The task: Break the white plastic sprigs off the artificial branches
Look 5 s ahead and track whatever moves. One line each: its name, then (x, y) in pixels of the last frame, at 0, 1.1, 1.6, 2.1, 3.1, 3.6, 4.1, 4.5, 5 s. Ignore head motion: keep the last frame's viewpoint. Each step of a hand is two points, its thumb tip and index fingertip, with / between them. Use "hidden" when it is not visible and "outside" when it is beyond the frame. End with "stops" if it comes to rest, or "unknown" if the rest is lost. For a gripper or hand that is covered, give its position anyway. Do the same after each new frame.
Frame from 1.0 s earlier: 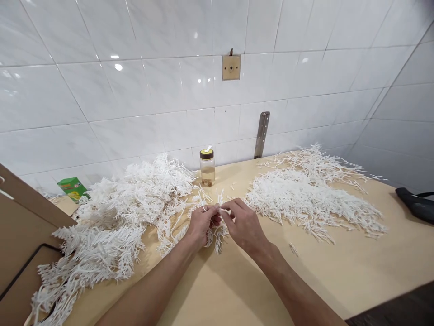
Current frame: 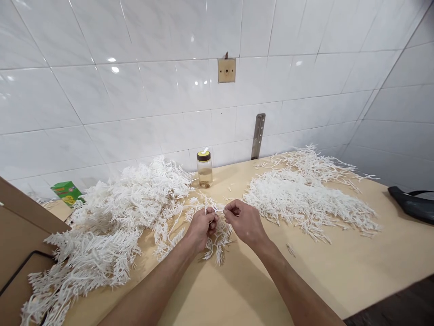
left hand: (219, 218)/(214, 217) (226, 215)/(217, 219) (226, 213)/(220, 219) (233, 217)/(221, 226) (218, 207)/(215, 214) (219, 213)/(212, 224) (220, 214)/(216, 223) (220, 217)/(216, 225) (222, 221)/(219, 226)
right hand: (227, 211)/(226, 214) (224, 212)/(222, 213) (229, 210)/(229, 217) (244, 202)/(242, 208) (224, 214)/(223, 217) (227, 213)/(227, 222) (226, 214)/(228, 223) (228, 214)/(228, 223) (237, 208)/(235, 213)

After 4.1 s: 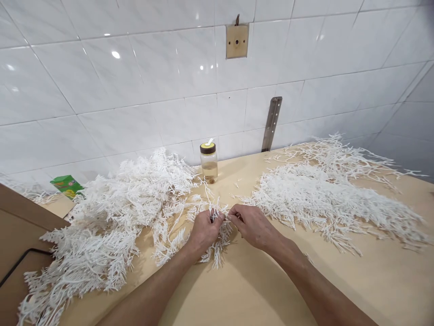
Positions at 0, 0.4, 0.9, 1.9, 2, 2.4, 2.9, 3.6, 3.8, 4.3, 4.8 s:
white plastic branch with sprigs: (220, 230) (220, 230) (221, 234) (220, 230) (217, 228) (217, 229) (219, 226) (221, 223) (221, 224) (220, 225) (216, 221)
left hand: (225, 214)/(221, 224) (225, 218)/(220, 227) (226, 222)/(224, 227) (224, 214)/(222, 221) (223, 211)/(220, 219) (223, 210)/(221, 217) (220, 210)/(216, 217) (222, 210)/(217, 215) (222, 210)/(217, 214) (221, 208)/(215, 216) (215, 205)/(209, 216)
right hand: (232, 215)/(234, 225) (234, 214)/(234, 225) (245, 208)/(242, 213) (235, 212)/(233, 216) (249, 205)/(246, 209) (247, 198)/(247, 204) (227, 216)/(228, 219) (227, 205)/(231, 216) (227, 206)/(231, 215) (227, 211)/(230, 216) (239, 207)/(235, 212)

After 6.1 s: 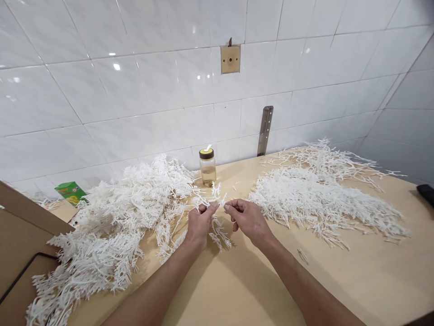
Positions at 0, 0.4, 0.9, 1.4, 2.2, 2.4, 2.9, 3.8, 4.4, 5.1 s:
white plastic branch with sprigs: (215, 215) (214, 215) (223, 224) (217, 220) (215, 219) (214, 222) (212, 215) (209, 216) (214, 214) (214, 214)
left hand: (219, 202)/(205, 215) (214, 202)/(205, 212) (227, 212)/(223, 217) (218, 203)/(212, 214) (220, 206)/(210, 217) (218, 207)/(210, 216) (218, 204)/(211, 215) (213, 204)/(206, 216) (218, 204)/(212, 219) (221, 207)/(215, 217)
right hand: (226, 207)/(226, 211) (237, 202)/(237, 207) (233, 200)/(235, 207) (227, 204)/(229, 221) (229, 207)/(229, 213) (244, 199)/(242, 204) (223, 202)/(225, 216) (256, 196)/(254, 200) (220, 206)/(222, 214) (227, 212)/(227, 216)

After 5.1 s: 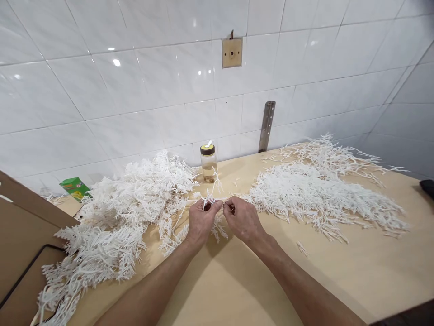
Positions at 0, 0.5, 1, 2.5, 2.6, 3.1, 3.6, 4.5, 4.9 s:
white plastic branch with sprigs: (215, 208) (216, 211) (215, 210) (209, 211) (211, 211) (212, 207) (208, 203) (216, 198) (222, 197)
left hand: (222, 202)/(216, 211) (220, 201)/(215, 209) (218, 197)/(216, 207) (209, 193)/(202, 202) (208, 191)/(204, 200) (202, 184)/(202, 193) (191, 179)/(189, 197) (191, 182)/(192, 183) (201, 186)/(204, 188)
right hand: (228, 206)/(227, 211) (235, 204)/(235, 209) (244, 191)/(242, 195) (213, 219)/(212, 227) (228, 202)/(228, 205) (256, 191)/(255, 191) (230, 199)/(228, 208) (236, 192)/(238, 203) (240, 190)/(241, 200)

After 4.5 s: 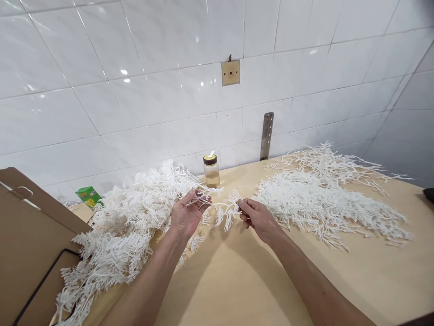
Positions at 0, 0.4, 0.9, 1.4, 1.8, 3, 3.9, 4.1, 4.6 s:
white plastic branch with sprigs: (218, 206) (224, 205) (249, 270) (258, 273) (254, 271) (237, 267) (241, 253) (239, 259) (238, 259)
left hand: (195, 191)/(197, 192) (205, 195)/(207, 197) (247, 280)/(272, 281) (224, 262)/(228, 252) (221, 249)/(226, 260) unknown
right hand: (237, 201)/(240, 211) (241, 199)/(243, 208) (243, 203)/(242, 211) (243, 214)/(239, 216) (243, 221)/(236, 218) (237, 222)/(235, 223) (238, 211)/(233, 209) (236, 214)/(230, 216) (237, 213)/(240, 222)

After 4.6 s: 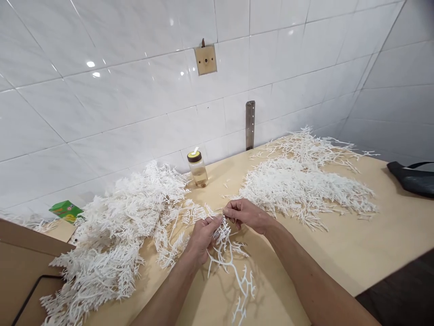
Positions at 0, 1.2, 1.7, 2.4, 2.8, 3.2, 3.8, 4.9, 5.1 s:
white plastic branch with sprigs: (228, 257) (224, 262) (226, 264) (231, 272) (232, 272) (231, 268) (234, 273) (230, 267) (231, 267)
left hand: (224, 216)/(221, 228) (224, 221)/(220, 231) (227, 229)/(221, 234) (230, 226)/(224, 236) (229, 224)/(227, 229) (227, 223)/(227, 226) (229, 225)/(225, 235) (225, 222)/(224, 236) (224, 221)/(222, 232)
right hand: (224, 212)/(229, 219) (222, 212)/(229, 218) (233, 206)/(234, 213) (235, 216)/(236, 224) (238, 211)/(236, 211) (227, 227)/(233, 235) (230, 238)/(238, 245) (227, 236)/(234, 242) (226, 241)/(236, 247)

